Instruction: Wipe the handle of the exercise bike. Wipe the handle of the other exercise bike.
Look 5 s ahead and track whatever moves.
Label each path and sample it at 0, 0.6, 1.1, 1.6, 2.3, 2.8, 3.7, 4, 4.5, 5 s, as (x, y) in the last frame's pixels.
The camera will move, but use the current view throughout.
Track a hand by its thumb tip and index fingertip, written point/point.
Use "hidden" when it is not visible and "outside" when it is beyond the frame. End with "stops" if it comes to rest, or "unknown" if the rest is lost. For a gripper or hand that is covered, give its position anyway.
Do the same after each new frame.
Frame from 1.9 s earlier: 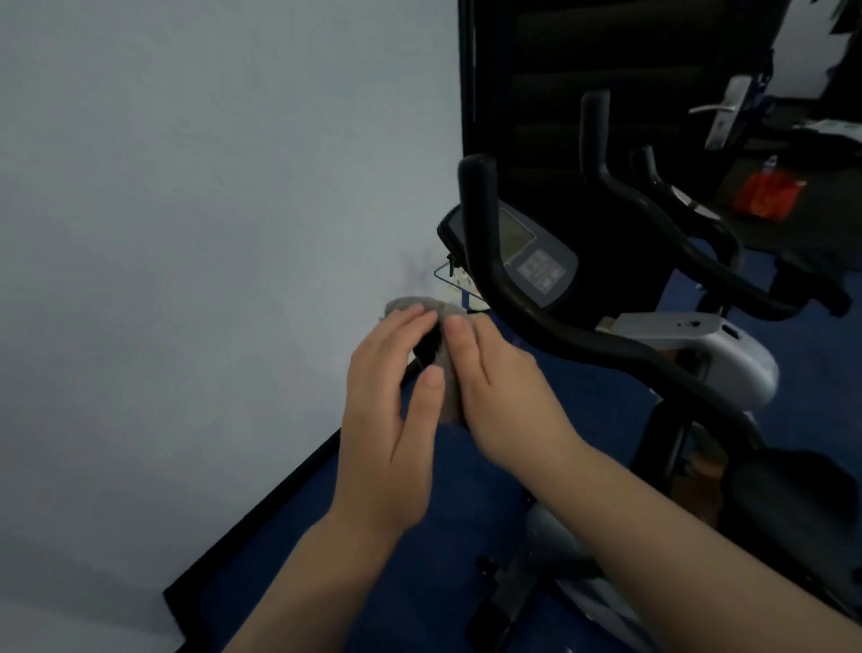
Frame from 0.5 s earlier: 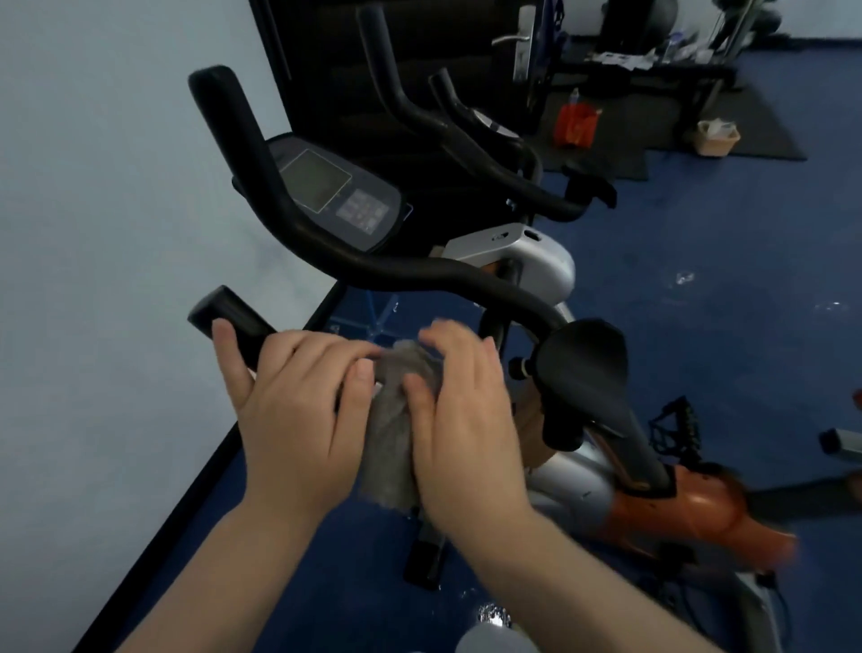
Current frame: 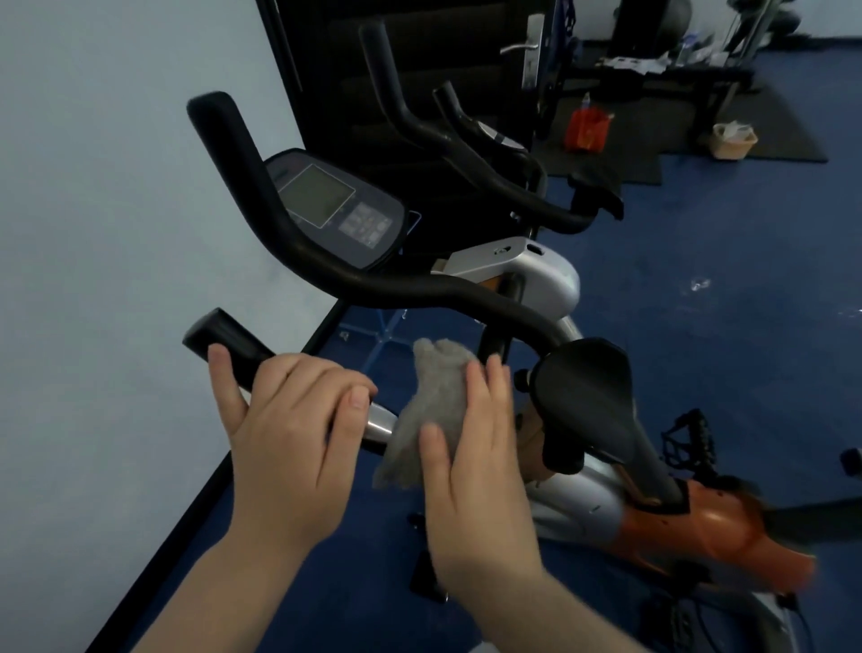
gray cleaning cloth: (431, 407) (413, 435) (264, 387) (309, 384) (450, 374) (466, 412) outside outside outside outside
left hand: (344, 373)/(367, 393) (316, 382)/(348, 372) (211, 369)/(229, 307) (246, 370)/(249, 308) (368, 398)/(392, 385) (378, 434)/(390, 382) outside outside outside outside
right hand: (433, 418)/(472, 347) (399, 462)/(401, 394) (258, 373)/(267, 338) (312, 422)/(318, 364) (456, 365)/(502, 326) (471, 401)/(478, 402) outside outside outside outside

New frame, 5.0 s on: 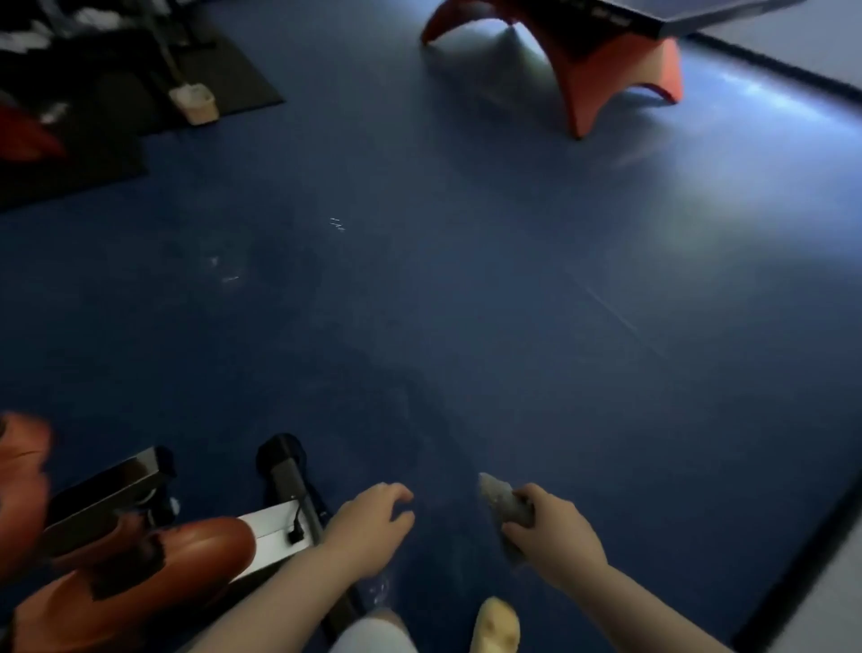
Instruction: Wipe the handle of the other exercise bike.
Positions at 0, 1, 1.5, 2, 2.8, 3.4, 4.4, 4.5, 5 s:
gray cleaning cloth: (506, 509) (315, 232) (170, 254) (1, 265) outside outside outside outside outside
left hand: (409, 509)/(411, 491) (267, 277)/(269, 286) (178, 301)/(186, 306) (1, 322)/(11, 329) outside outside outside outside outside
right hand: (504, 518)/(509, 494) (315, 229)/(313, 232) (169, 250)/(166, 259) outside/(5, 271) outside outside outside outside outside

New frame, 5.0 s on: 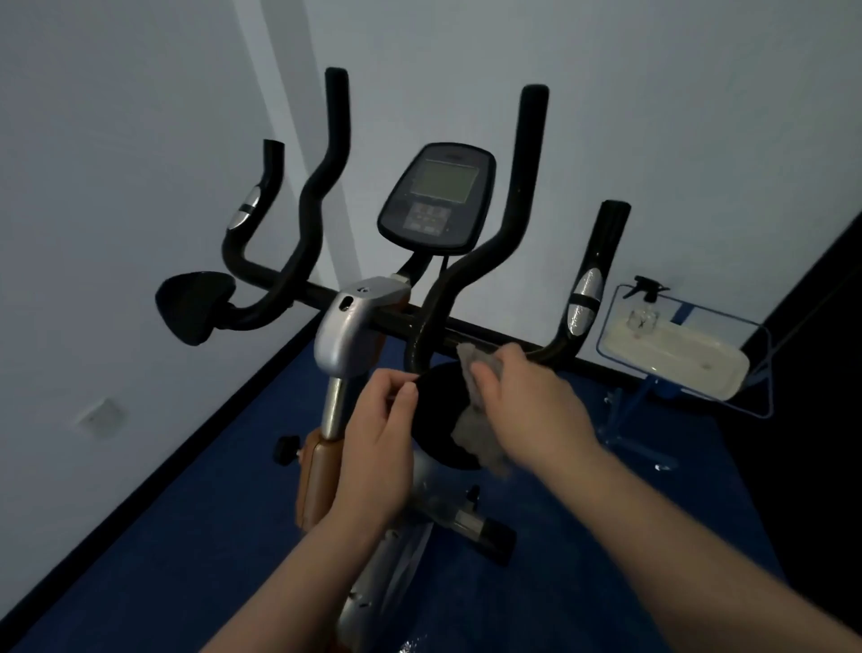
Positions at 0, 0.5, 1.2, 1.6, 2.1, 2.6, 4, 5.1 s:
gray cleaning cloth: (480, 408) (490, 430) (543, 394) (497, 355) (460, 354) (501, 352) (607, 209) (550, 304)
left hand: (410, 384)/(428, 389) (415, 391)/(428, 391) (411, 388)/(417, 371) (436, 353)/(436, 344) (438, 354)/(444, 347) (478, 335)/(478, 317) (559, 305)/(566, 311) (478, 346)/(482, 347)
right hand: (475, 356)/(488, 366) (491, 407)/(503, 405) (516, 372)/(513, 356) (508, 351)/(508, 346) (440, 334)/(445, 333) (520, 369)/(496, 339) (613, 186)/(597, 183) (524, 344)/(509, 334)

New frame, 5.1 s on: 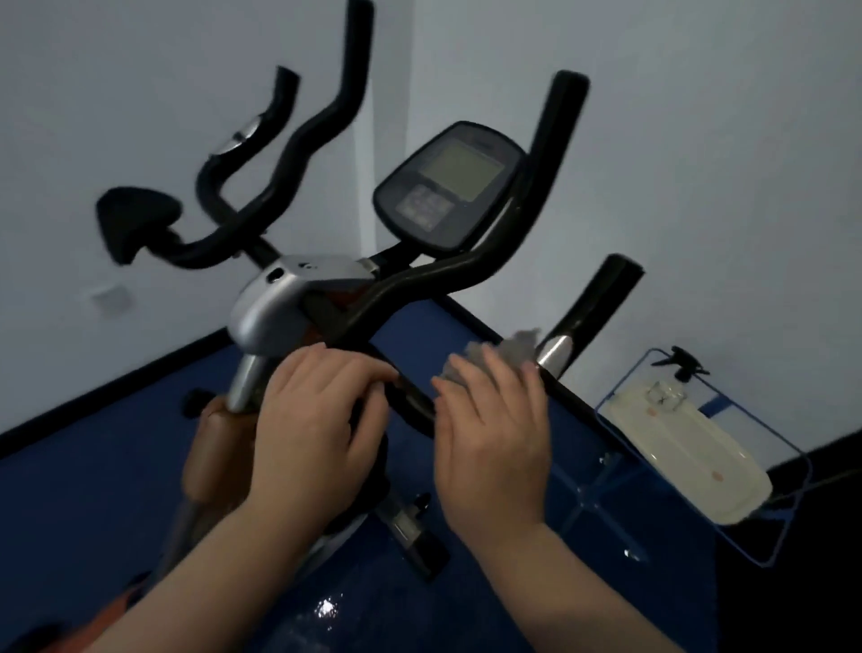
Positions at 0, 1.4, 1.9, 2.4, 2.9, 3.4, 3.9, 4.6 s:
gray cleaning cloth: (496, 359) (433, 406) (531, 342) (576, 298) (601, 278) (582, 318) (426, 409) (395, 326)
left hand: (371, 383)/(387, 383) (330, 382)/(348, 374) (410, 345)/(420, 350) (411, 350)/(428, 350) (411, 353)/(426, 353) (411, 340)/(421, 345) (305, 378)/(315, 364) (265, 381)/(282, 376)
right hand: (442, 398)/(435, 377) (438, 427)/(435, 392) (533, 334)/(523, 337) (588, 245)/(577, 248) (637, 241)/(625, 229) (598, 311)/(657, 280) (426, 434)/(452, 394) (381, 294)/(363, 293)

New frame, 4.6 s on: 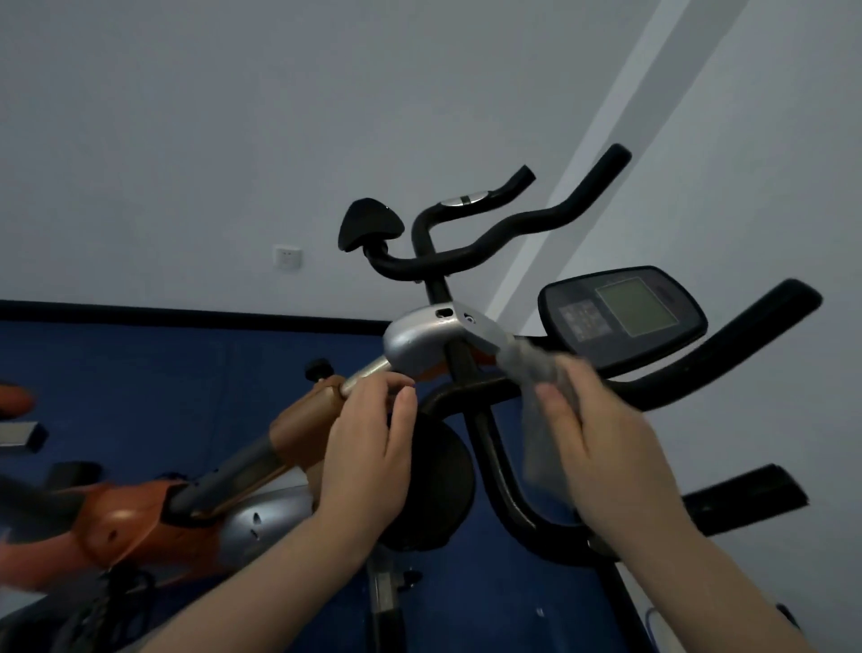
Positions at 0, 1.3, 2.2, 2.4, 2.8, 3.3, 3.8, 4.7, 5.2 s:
gray cleaning cloth: (539, 411) (502, 345) (514, 361) (647, 351) (596, 365) (618, 371) (480, 369) (735, 331) (790, 288)
left hand: (409, 391)/(419, 395) (438, 391)/(439, 385) (440, 392)/(443, 387) (489, 390)/(497, 377) (523, 341)/(537, 340) (460, 370)/(476, 369) (430, 344)/(447, 364) (602, 371)/(604, 379) (599, 371)/(606, 380)
right hand: (544, 380)/(523, 369) (512, 335)/(503, 328) (526, 382)/(511, 353) (650, 363)/(645, 338) (587, 380)/(591, 343) (606, 386)/(613, 352) (467, 394)/(452, 363) (733, 368)/(721, 325) (788, 329)/(812, 265)

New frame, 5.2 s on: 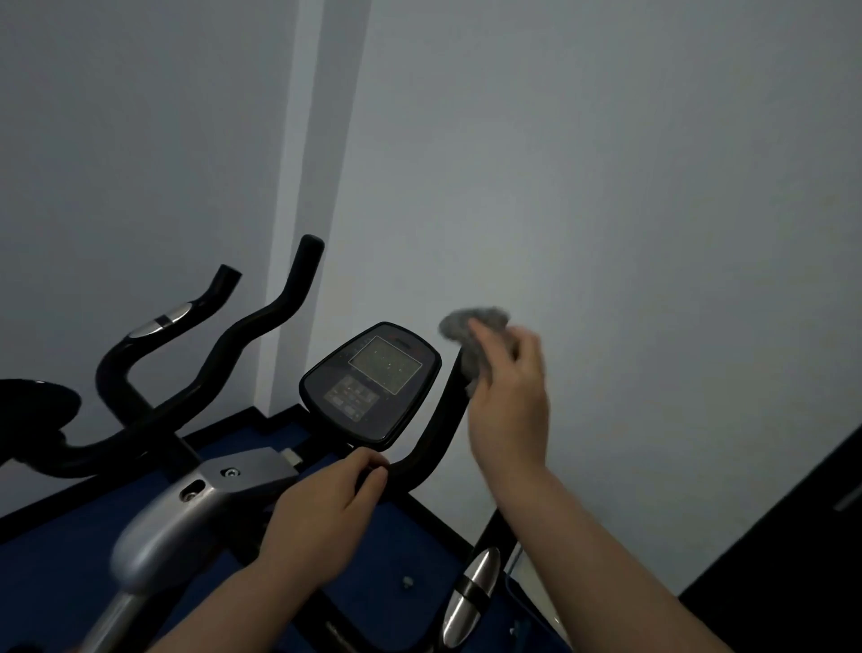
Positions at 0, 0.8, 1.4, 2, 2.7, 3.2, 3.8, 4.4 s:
gray cleaning cloth: (474, 339) (485, 348) (445, 432) (395, 441) (274, 539) (266, 482) (191, 485) (221, 442)
left hand: (384, 465)/(392, 465) (384, 463)/(390, 470) (388, 460)/(392, 469) (295, 534)/(306, 494) (146, 624)/(171, 599) (92, 568)/(111, 549) (99, 518)/(142, 510) (148, 475)/(166, 471)
right hand: (486, 368)/(478, 321) (512, 324)/(506, 315) (464, 425)/(474, 396) (398, 450)/(391, 443) (262, 571)/(229, 555) (249, 449)/(230, 402) (120, 554)/(77, 526) (226, 429)/(239, 448)

